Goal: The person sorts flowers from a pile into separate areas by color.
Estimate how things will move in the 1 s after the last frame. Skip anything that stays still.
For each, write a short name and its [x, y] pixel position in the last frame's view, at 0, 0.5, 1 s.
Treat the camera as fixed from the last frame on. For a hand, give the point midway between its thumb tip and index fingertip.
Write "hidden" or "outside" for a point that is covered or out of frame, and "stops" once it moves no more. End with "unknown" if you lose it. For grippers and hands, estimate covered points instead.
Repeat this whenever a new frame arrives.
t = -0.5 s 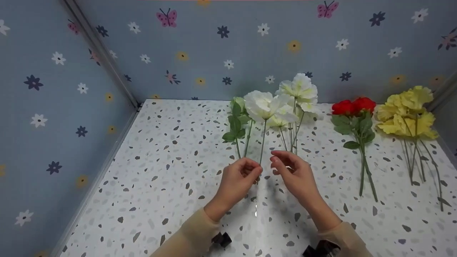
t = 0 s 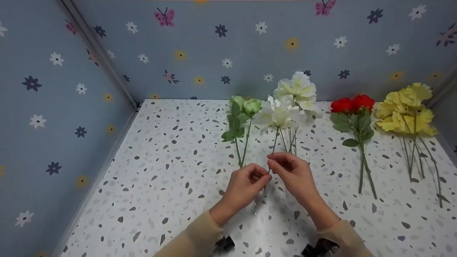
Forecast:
white flower with thin stem: [277, 121] [284, 117] [285, 104]
right hand: [264, 156] [268, 153] [272, 145]

